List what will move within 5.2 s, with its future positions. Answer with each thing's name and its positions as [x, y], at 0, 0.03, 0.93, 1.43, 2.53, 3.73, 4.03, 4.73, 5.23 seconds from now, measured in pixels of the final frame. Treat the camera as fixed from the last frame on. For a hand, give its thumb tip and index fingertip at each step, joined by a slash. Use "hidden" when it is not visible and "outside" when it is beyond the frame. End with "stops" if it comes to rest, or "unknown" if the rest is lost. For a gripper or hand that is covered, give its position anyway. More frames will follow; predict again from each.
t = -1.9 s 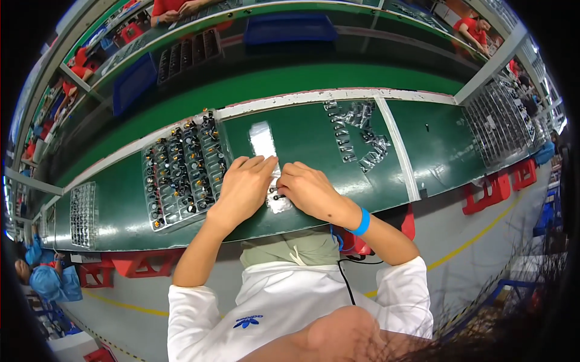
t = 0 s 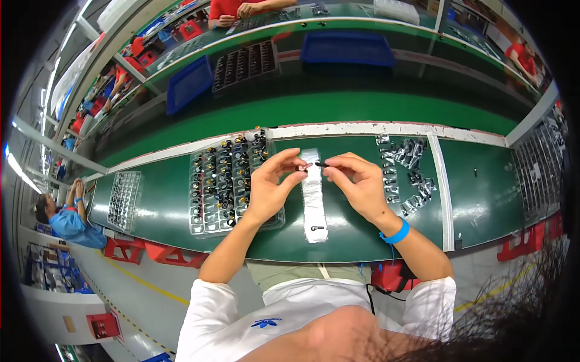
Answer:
black earbud body with exposed wiring: [302, 168] [303, 170] [312, 181] [312, 187] [269, 184] hidden hidden hidden hidden
black earbud stem cover: [321, 165] [321, 166] [316, 185] [316, 190] [279, 183] hidden hidden hidden hidden
black earbud body with exposed wiring: hidden hidden hidden hidden hidden [202, 183] [235, 187] [328, 199] [312, 183]
black earbud stem cover: [317, 228] [317, 228] [317, 228] [317, 228] [317, 228] [317, 228] [317, 228] [330, 213] [326, 182]
left hand: [303, 175]/[302, 155] [305, 179]/[301, 156] [312, 193]/[306, 172] [313, 198]/[313, 181] [277, 189]/[272, 175] [193, 179]/[193, 172] [226, 176]/[231, 169] [332, 202]/[337, 195] [308, 190]/[313, 175]
right hand: [331, 171]/[327, 161] [330, 174]/[325, 164] [326, 190]/[321, 182] [325, 195]/[320, 186] [325, 189]/[320, 181] [316, 185]/[315, 181] [317, 211]/[315, 208] [334, 228]/[333, 223] [334, 193]/[329, 184]

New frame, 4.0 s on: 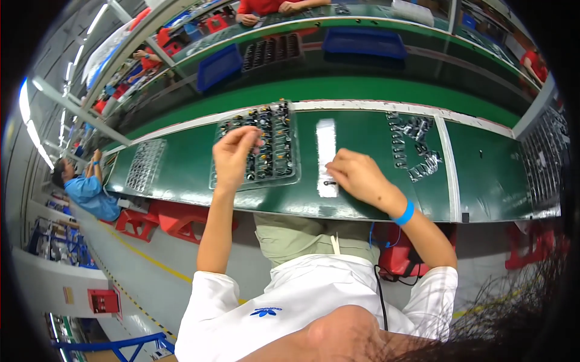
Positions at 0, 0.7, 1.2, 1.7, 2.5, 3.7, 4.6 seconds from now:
black earbud body with exposed wiring: [257, 145] [341, 164] [327, 146] [329, 153] [326, 152] [326, 153] [325, 157]
black earbud stem cover: [330, 183] [342, 174] [339, 144] [334, 147] [336, 148] [333, 149] [331, 155]
left hand: [251, 134]/[256, 129] [345, 166]/[349, 160] [324, 152]/[328, 139] [327, 159]/[331, 146] [325, 160]/[329, 146] [329, 162]/[333, 146] [324, 163]/[326, 152]
right hand: [330, 172]/[329, 171] [346, 190]/[345, 185] [347, 156]/[342, 146] [344, 157]/[340, 148] [344, 157]/[341, 149] [342, 159]/[339, 151] [336, 165]/[334, 157]

